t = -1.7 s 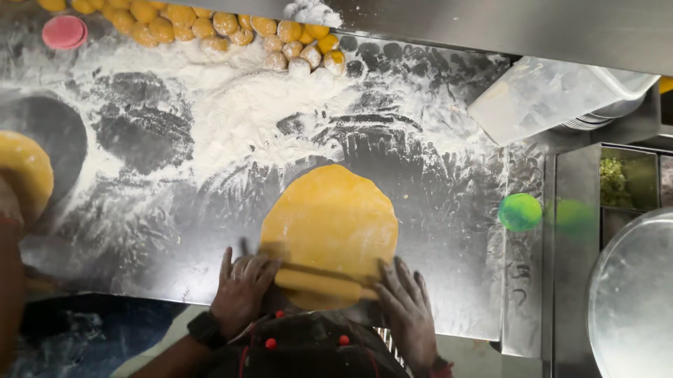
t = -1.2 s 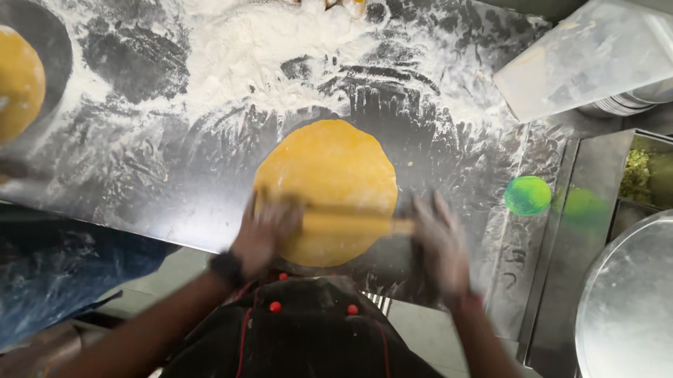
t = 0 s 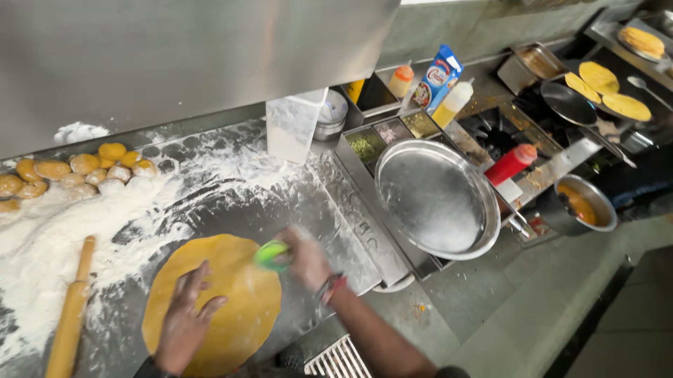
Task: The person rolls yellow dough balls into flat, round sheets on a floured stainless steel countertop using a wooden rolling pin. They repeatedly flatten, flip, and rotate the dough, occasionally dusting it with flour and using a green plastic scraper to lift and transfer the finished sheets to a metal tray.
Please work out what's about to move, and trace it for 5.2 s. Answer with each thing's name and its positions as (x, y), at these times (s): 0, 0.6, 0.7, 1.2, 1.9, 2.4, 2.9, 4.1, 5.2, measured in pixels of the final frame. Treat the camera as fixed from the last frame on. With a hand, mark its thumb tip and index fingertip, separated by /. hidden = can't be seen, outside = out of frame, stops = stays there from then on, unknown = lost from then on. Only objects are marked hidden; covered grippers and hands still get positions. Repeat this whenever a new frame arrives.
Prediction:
wooden rolling pin: (70, 318) (70, 318) (70, 318) (70, 318) (70, 318) (70, 318) (70, 318) (70, 318) (115, 307)
large yellow dough sheet: (213, 302) (213, 302) (213, 302) (213, 302) (213, 302) (213, 302) (213, 302) (186, 337) (377, 211)
round green plastic scraper: (272, 255) (224, 337) (226, 340) (247, 334) (218, 254) (198, 324) (281, 303) (316, 230) (316, 230)
left hand: (222, 302)/(207, 272) (220, 351)/(212, 331) (223, 352)/(216, 337) (208, 364)/(197, 339) outside/(122, 371) outside/(121, 374) outside/(126, 364) outside/(141, 343) (127, 345)/(121, 314)
right hand: (282, 252)/(282, 234) (234, 327)/(236, 313) (237, 332)/(237, 318) (248, 345)/(250, 325) (178, 307)/(180, 266) outside/(129, 350) (227, 372)/(227, 326) (190, 324)/(194, 316) (406, 203)/(394, 191)

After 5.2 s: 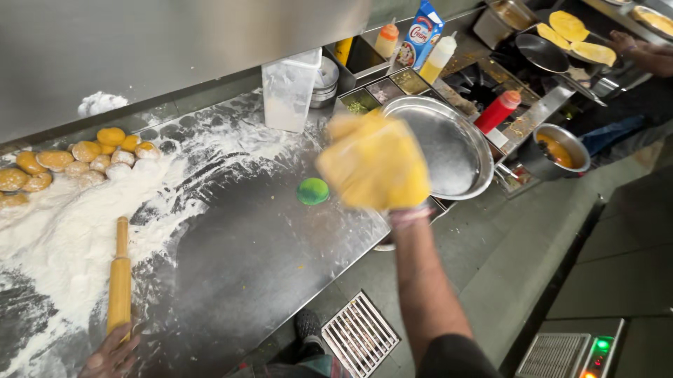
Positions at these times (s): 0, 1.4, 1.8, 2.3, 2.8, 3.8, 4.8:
wooden rolling pin: (120, 296) (89, 365) outside outside outside (127, 362) outside
large yellow dough sheet: (375, 163) hidden hidden hidden (310, 233) stops
yellow dough piece: hidden (163, 167) (71, 304) outside (12, 366) outside (18, 319)
left hand: (139, 330)/(125, 304) (143, 376)/(109, 371) (22, 326)/(71, 281) (28, 336)/(73, 291) outside/(29, 297) outside outside
right hand: (397, 154)/(384, 144) (169, 168)/(164, 152) (121, 278)/(91, 274) outside outside (45, 317)/(12, 292) (68, 326)/(35, 296)

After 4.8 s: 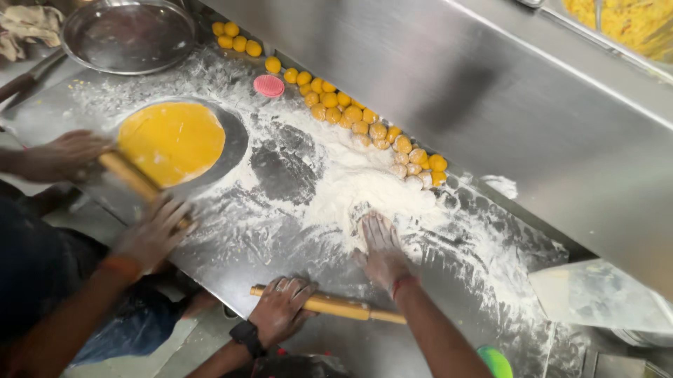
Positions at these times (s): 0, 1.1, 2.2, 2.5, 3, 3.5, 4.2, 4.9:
wooden rolling pin: (333, 306) (305, 334) (407, 292) (380, 335) (384, 334) (393, 309) (379, 341) (384, 297)
yellow dough piece: (370, 228) (384, 283) (385, 310) stops
left hand: (315, 309)/(316, 280) (287, 331)/(306, 309) (369, 280)/(371, 242) (330, 327)/(350, 303) (324, 327)/(340, 300) (337, 302)/(344, 276) (315, 339)/(333, 310) (333, 291)/(339, 269)
right hand: (357, 242)/(368, 210) (348, 297)/(376, 270) (441, 310)/(439, 292) (435, 371)/(428, 348) (448, 365)/(429, 340) (447, 329)/(439, 309) (439, 361)/(428, 344) (446, 309)/(426, 298)

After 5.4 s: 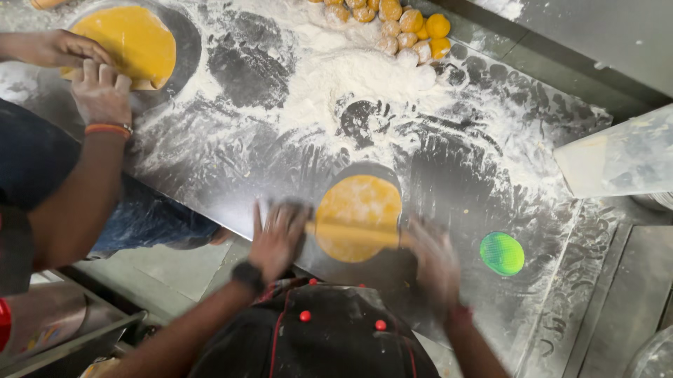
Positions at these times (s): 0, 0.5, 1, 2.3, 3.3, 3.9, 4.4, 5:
wooden rolling pin: (355, 235) (351, 252) (351, 232) (276, 233) (293, 248) (324, 267) (373, 193) (395, 172)
yellow dough piece: (357, 217) (357, 217) (357, 217) (359, 138) (371, 205) (389, 210) (363, 214) (363, 214)
left hand: (294, 233)/(307, 203) (294, 272)/(297, 228) (296, 239)/(304, 205) (226, 145)/(237, 125) (267, 241)/(277, 207) (298, 263)/(305, 229) (329, 194)/(328, 174) (341, 164)/(351, 141)
right hand: (423, 248)/(403, 234) (417, 264)/(404, 247) (413, 250)/(397, 234) (345, 128)/(351, 127) (390, 221)/(393, 202) (340, 222)/(360, 187) (416, 208)/(416, 193) (446, 206)/(439, 191)

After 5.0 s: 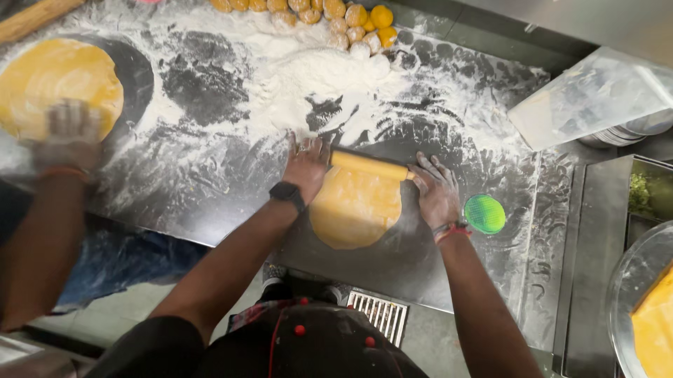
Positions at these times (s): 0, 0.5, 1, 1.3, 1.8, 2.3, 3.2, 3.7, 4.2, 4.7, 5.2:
wooden rolling pin: (369, 166) (357, 172) (342, 193) (343, 234) (350, 174) (351, 151) (338, 255) (347, 221) (255, 143) (291, 162) (291, 162)
yellow dough piece: (356, 204) (356, 204) (356, 204) (356, 204) (356, 204) (356, 204) (356, 204) (356, 204) (346, 207) (313, 266) (469, 223)
left hand: (319, 169)/(323, 146) (312, 175)/(307, 157) (293, 205)/(295, 178) (295, 243)/(300, 210) (301, 187)/(303, 158) (300, 158)/(302, 134) (283, 248)/(303, 223) (297, 219)/(318, 193) (231, 182)/(225, 167) (294, 241)/(320, 241) (390, 270)/(399, 235)
right hand: (419, 186)/(410, 174) (411, 180)/(398, 169) (401, 205)/(385, 197) (409, 236)/(391, 223) (409, 186)/(396, 175) (404, 162)/(389, 157) (396, 273)/(388, 253) (398, 243)/(392, 223) (380, 165)/(386, 152) (327, 251)/(326, 244) (443, 215)/(447, 198)

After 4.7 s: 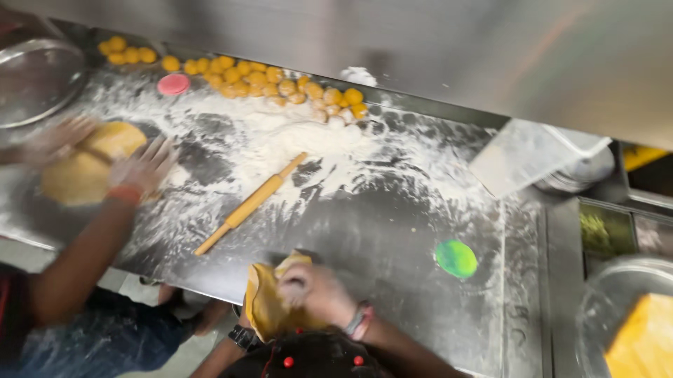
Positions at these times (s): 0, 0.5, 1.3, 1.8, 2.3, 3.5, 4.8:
wooden rolling pin: (253, 202) (253, 202) (224, 187) (214, 171) (223, 181) (334, 215) (315, 245)
yellow dough piece: (277, 297) (432, 260) (295, 240) (314, 233) stops
left hand: (264, 274)/(289, 275) (357, 307)/(368, 272) (208, 215)/(200, 198) (202, 207)/(200, 192) (206, 209)/(203, 193) (288, 218)/(301, 198) (266, 251)/(280, 224)
right hand: (295, 285)/(295, 279) (411, 253)/(416, 236) (288, 289)/(291, 246) (247, 197)/(264, 168) (342, 242)/(359, 213) (395, 238)/(389, 230) (369, 268)/(357, 253)

